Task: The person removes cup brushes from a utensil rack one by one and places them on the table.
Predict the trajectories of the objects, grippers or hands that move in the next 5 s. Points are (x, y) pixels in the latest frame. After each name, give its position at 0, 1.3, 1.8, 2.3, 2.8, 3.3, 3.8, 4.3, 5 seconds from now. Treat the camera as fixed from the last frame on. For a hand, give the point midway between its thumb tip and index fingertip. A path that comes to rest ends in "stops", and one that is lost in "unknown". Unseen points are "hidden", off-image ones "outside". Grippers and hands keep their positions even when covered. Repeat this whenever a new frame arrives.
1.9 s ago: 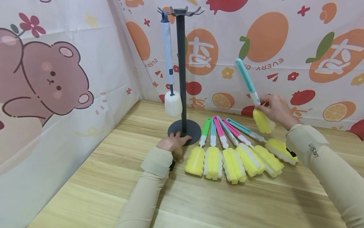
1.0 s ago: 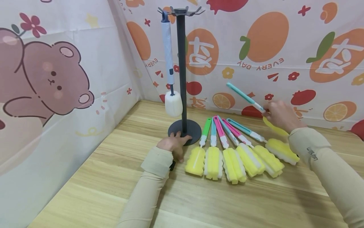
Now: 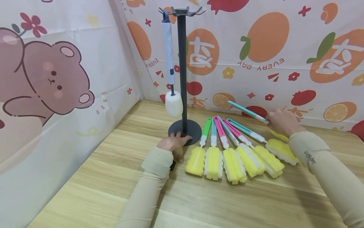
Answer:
yellow sponge cup brush with teal handle: (263, 119) hidden hidden (266, 133) stops

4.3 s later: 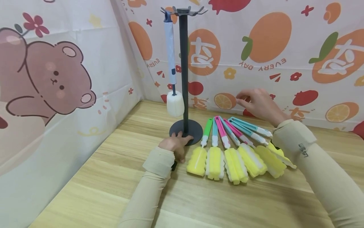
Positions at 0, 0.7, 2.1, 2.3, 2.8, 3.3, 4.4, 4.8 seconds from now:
white sponge cup brush with pale blue handle: (172, 67) (172, 67) (172, 67) (172, 67) (172, 67) (172, 67) (170, 70) (178, 75)
right hand: (227, 101) (215, 96) (189, 90) (184, 91) (175, 90) (168, 87) (161, 97) (169, 101)

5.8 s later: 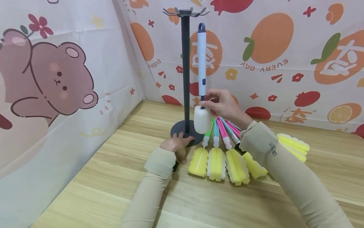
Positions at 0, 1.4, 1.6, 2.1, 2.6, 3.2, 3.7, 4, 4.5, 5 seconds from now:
white sponge cup brush with pale blue handle: (202, 79) (218, 95) (218, 97) (217, 105) (216, 115) (212, 125) (213, 130) (216, 137) (211, 139) (207, 140)
right hand: (192, 102) (205, 109) (206, 110) (205, 117) (204, 125) (200, 134) (202, 138) (205, 138) (201, 144) (196, 141)

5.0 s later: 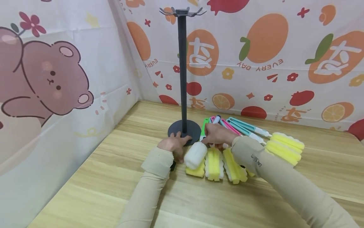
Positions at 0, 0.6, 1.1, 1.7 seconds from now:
right hand: (194, 140) (195, 135) (209, 129) unknown

